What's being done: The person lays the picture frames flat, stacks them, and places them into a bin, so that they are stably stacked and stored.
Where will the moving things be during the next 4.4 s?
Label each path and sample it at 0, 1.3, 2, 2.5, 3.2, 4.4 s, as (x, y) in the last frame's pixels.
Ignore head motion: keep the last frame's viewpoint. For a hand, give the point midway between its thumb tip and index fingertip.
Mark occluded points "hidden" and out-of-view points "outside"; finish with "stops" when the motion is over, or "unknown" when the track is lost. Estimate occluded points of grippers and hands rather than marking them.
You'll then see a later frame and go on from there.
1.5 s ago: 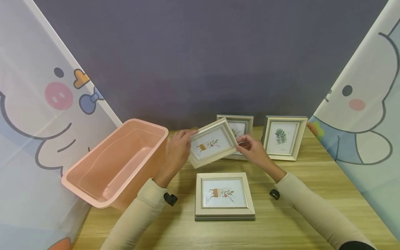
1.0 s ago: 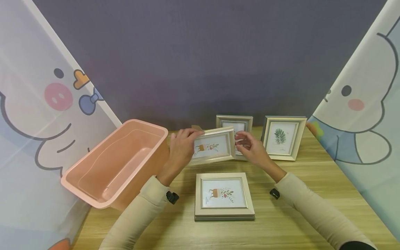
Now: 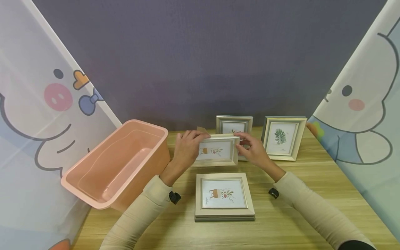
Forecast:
left hand: (202, 137) (194, 134) (191, 132) (192, 134) (194, 135) (198, 145)
right hand: (236, 142) (245, 141) (247, 143) stops

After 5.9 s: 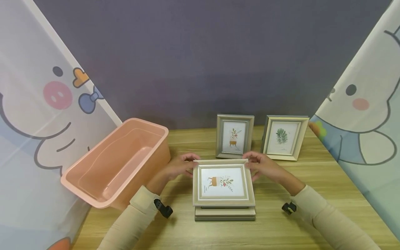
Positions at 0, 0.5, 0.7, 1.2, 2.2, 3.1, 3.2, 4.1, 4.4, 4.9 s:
cream picture frame with flower print: (223, 182) (224, 188) (224, 188) stops
left hand: (199, 165) (200, 171) (201, 172) (201, 174) (201, 157) (215, 129) (217, 128) (218, 127) stops
right hand: (245, 165) (245, 171) (245, 172) (244, 174) (249, 158) (253, 117) stops

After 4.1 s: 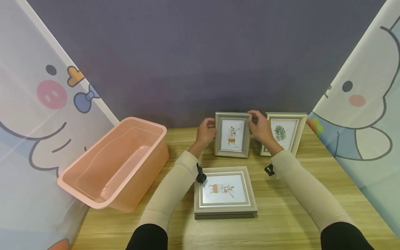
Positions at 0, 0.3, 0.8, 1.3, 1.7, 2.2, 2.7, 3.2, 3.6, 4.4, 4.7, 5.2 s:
gray picture frame with flower print: (233, 135) (233, 134) (233, 133) (233, 129) (232, 130) (225, 132) (217, 132) (213, 133) (214, 137) (216, 138) (219, 138) (222, 139)
left hand: (216, 125) (216, 125) (217, 123) (217, 117) (216, 118) (216, 116) (219, 116) (221, 122) (223, 124) (225, 126) (222, 126) (212, 125)
right hand: (251, 116) (251, 116) (252, 115) (255, 111) (254, 115) (251, 127) (246, 139) (241, 142) (242, 129) (243, 130) (245, 131) (248, 131)

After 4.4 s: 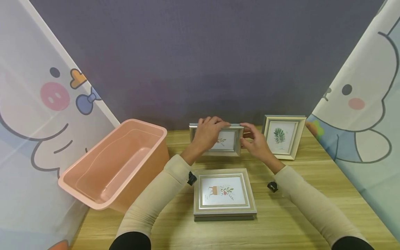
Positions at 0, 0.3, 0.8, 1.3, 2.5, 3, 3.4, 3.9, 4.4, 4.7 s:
gray picture frame with flower print: (216, 140) (219, 140) (222, 141) (225, 140) (223, 142) (223, 141) stops
left hand: (225, 128) (222, 128) (212, 127) (203, 126) (198, 123) (199, 122) (198, 122) (201, 122) (203, 130) (203, 128)
right hand: (242, 132) (244, 133) (247, 133) (251, 133) (251, 134) (251, 133) stops

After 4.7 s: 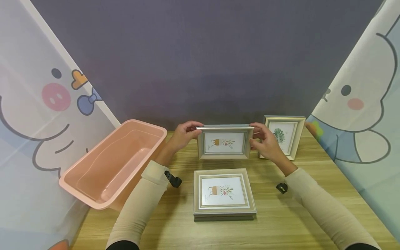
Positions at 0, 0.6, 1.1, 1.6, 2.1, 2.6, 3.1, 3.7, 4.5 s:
gray picture frame with flower print: (224, 142) (223, 151) (222, 170) (222, 180) (224, 185) (224, 187) stops
left hand: (202, 129) (200, 132) (198, 152) (198, 162) (199, 168) (199, 171) (200, 172) (202, 164) (228, 137)
right hand: (252, 133) (250, 137) (244, 152) (243, 162) (244, 167) (244, 170) (244, 171) (248, 165) (278, 132)

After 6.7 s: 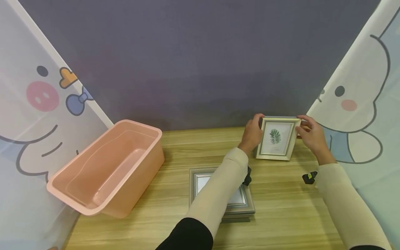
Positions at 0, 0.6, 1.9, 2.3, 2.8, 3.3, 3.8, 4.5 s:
gold picture frame with green leaf print: (277, 138) (277, 137) (259, 131) (246, 134) (234, 134) (226, 136) (224, 138) (224, 141)
left hand: (265, 122) (266, 121) (252, 112) (245, 113) (243, 114) (241, 118) (239, 125) (241, 127)
right hand: (301, 120) (302, 119) (287, 122) (274, 130) (264, 138) (256, 143) (252, 133) (249, 132)

